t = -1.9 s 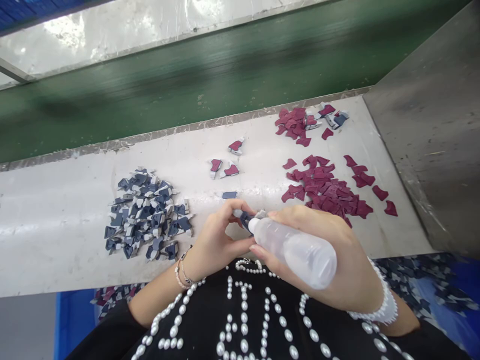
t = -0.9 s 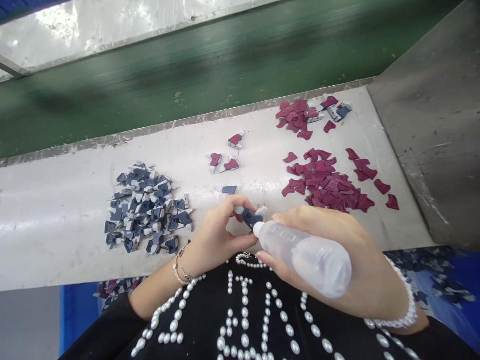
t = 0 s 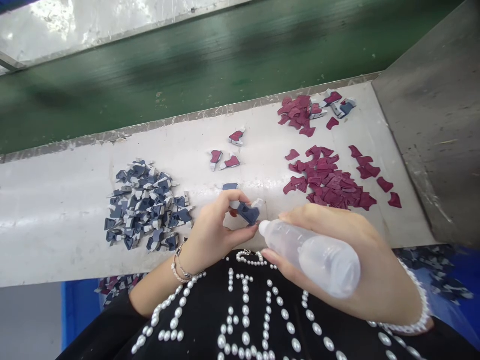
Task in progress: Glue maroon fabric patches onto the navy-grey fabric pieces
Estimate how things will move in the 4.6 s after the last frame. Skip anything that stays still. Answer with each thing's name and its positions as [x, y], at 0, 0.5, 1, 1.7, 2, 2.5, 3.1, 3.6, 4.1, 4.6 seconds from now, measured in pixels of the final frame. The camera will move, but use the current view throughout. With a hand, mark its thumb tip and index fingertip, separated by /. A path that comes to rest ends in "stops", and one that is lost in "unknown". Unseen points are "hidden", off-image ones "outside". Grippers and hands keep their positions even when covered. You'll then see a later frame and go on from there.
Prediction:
translucent glue bottle: [311, 256] [325, 245] [330, 255] [321, 245] [321, 202] [258, 221] stops
navy-grey fabric piece: [249, 212] [250, 213] [250, 213] [249, 214] [214, 200] [214, 190] [238, 195] [243, 186] [248, 186] [250, 189]
maroon fabric patch: [289, 186] [289, 186] [289, 186] [289, 186] [289, 186] [289, 186] [288, 186] [268, 194] [254, 192] [254, 190]
left hand: [255, 226]/[247, 204] [260, 228]/[250, 205] [262, 228]/[251, 206] [259, 228]/[248, 206] [229, 210]/[213, 198] [226, 197]/[214, 187] [248, 202]/[240, 192] [251, 194]/[241, 183] [255, 196]/[244, 182] [256, 198]/[251, 186]
right hand: [269, 247]/[288, 240] [278, 240]/[298, 237] [278, 242]/[305, 243] [277, 245]/[297, 236] [301, 227]/[300, 191] [272, 219]/[256, 203] [285, 189]/[282, 192] [268, 189]/[258, 181] [262, 188]/[262, 192] [261, 186]/[266, 193]

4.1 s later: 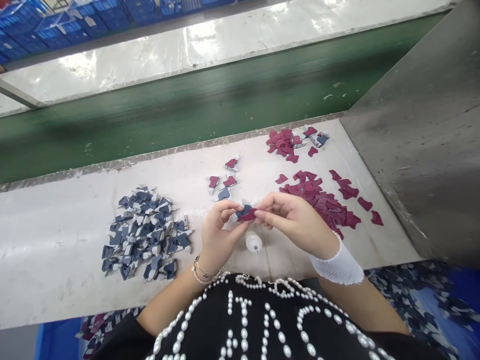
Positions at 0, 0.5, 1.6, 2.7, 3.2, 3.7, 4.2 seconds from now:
navy-grey fabric piece: [244, 210] [245, 212] [246, 219] [246, 231] [249, 224] hidden hidden
maroon fabric patch: [248, 216] [248, 214] [249, 225] [250, 237] [253, 230] hidden hidden
left hand: [250, 219]/[240, 206] [251, 221]/[246, 210] [251, 232]/[247, 220] [261, 242]/[256, 229] [263, 239]/[259, 225] unknown
right hand: [255, 212]/[256, 215] [254, 210]/[259, 216] [253, 214]/[251, 219] [251, 229]/[244, 230] [260, 229]/[246, 228] unknown

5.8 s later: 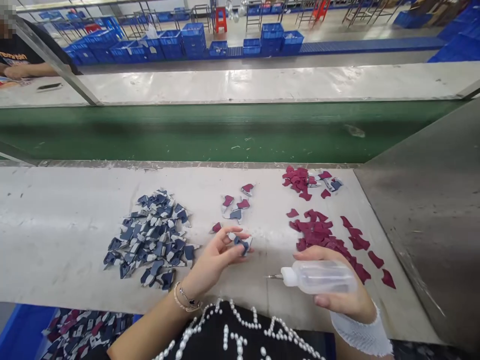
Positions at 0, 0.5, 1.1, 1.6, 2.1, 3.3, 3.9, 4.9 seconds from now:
translucent glue bottle: [319, 277] [295, 286] [295, 292] [290, 297] [298, 315] [299, 313] [311, 303] [255, 271]
navy-grey fabric piece: [241, 244] [249, 266] [250, 267] [247, 264] [247, 260] [249, 261] [250, 265] [213, 229]
left hand: [245, 248]/[242, 230] [261, 286]/[253, 254] [255, 285]/[253, 254] [251, 282]/[252, 253] [255, 276]/[249, 248] [254, 271]/[250, 251] [258, 279]/[251, 256] [226, 237]/[213, 226]
right hand: [311, 296]/[296, 259] [269, 287]/[276, 270] [267, 285]/[273, 279] [264, 290]/[271, 281] [271, 307]/[286, 308] [271, 303]/[288, 306] [279, 298]/[289, 289] [248, 285]/[244, 265]

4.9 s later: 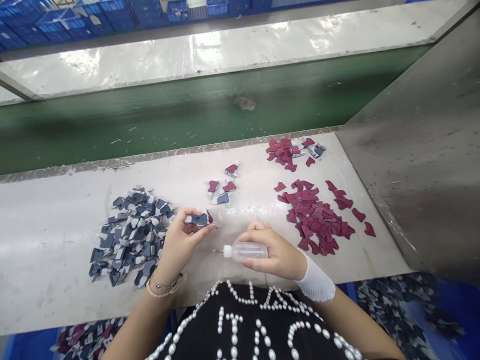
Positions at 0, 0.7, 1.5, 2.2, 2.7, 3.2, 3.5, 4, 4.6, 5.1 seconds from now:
navy-grey fabric piece: [199, 219] [215, 217] [233, 217] [233, 218] [232, 220] [232, 225] [236, 225] [238, 230] [237, 237] [237, 240]
maroon fabric patch: [280, 186] [279, 187] [235, 225] [235, 222] [234, 223] [234, 229] [236, 235] [239, 240] [242, 243] [242, 246]
left hand: [213, 224]/[199, 216] [224, 225]/[215, 215] [235, 224]/[230, 216] [238, 227]/[236, 219] [236, 231]/[232, 222] [237, 236]/[233, 227] [240, 240]/[238, 232] [240, 249]/[237, 239] [245, 247]/[241, 246] [248, 252]/[244, 243]
right hand: [241, 266]/[236, 247] [275, 201]/[272, 193] [241, 221]/[244, 221] [239, 217]/[245, 217] [238, 226]/[235, 211] [240, 226]/[235, 215] [238, 223]/[233, 220] [245, 231]/[237, 228] [245, 237]/[236, 237] [242, 242]/[232, 239]

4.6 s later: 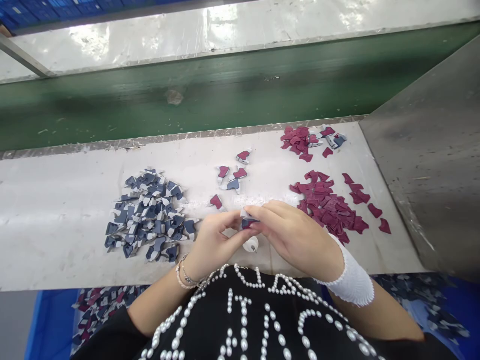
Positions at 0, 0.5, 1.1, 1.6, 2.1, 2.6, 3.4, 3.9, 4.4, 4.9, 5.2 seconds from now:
translucent glue bottle: [251, 243] [251, 243] [251, 243] [251, 243] [279, 239] [317, 233] [298, 258] [297, 260] [298, 266] [300, 278] [299, 273]
navy-grey fabric piece: [248, 221] [248, 224] [236, 213] [253, 186] stops
maroon fabric patch: [253, 227] [254, 230] [253, 202] [253, 185] stops
navy-grey fabric piece: hidden hidden hidden hidden hidden [233, 210] [246, 233] [247, 237] stops
left hand: [257, 231]/[252, 230] [259, 236]/[255, 228] [239, 220]/[237, 214] [204, 216]/[209, 208] [189, 227]/[202, 227] [227, 212]/[226, 201] [260, 254]/[249, 228] [257, 257]/[253, 232] [257, 258]/[253, 231] [253, 255]/[252, 230] [256, 258]/[255, 233]
right hand: [258, 221]/[248, 221] [255, 225]/[244, 222] [243, 214]/[238, 217] [266, 223]/[257, 200] unknown

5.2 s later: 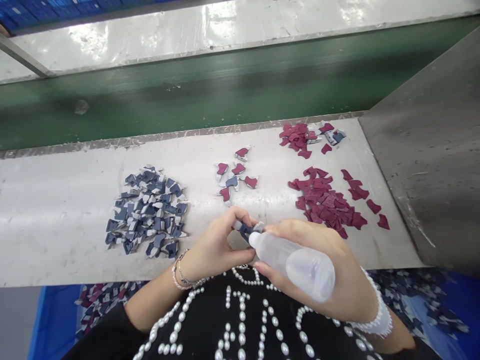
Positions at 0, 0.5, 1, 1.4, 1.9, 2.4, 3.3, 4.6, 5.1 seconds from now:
translucent glue bottle: [293, 264] [301, 278] [300, 276] [301, 273] [310, 265] [322, 237] [254, 234] stops
navy-grey fabric piece: [246, 231] [248, 231] [247, 232] [245, 229] [246, 231] [237, 222] [228, 209] [228, 205] [229, 196]
maroon fabric patch: [293, 184] [293, 184] [293, 184] [293, 184] [293, 184] [293, 184] [295, 184] [234, 210] [234, 197]
left hand: [253, 252]/[252, 228] [251, 247]/[248, 226] [251, 247]/[249, 227] [251, 242]/[246, 223] [252, 244]/[248, 227] [246, 233]/[238, 217] [239, 216]/[228, 205] [233, 212]/[228, 203] [237, 205]/[231, 193]
right hand: [259, 263]/[276, 257] [265, 272]/[275, 261] [263, 274]/[276, 262] [266, 266]/[279, 257] [272, 260]/[284, 253] [292, 252]/[291, 220] [303, 185]/[296, 185] [234, 209]/[241, 205] [236, 194]/[243, 195]

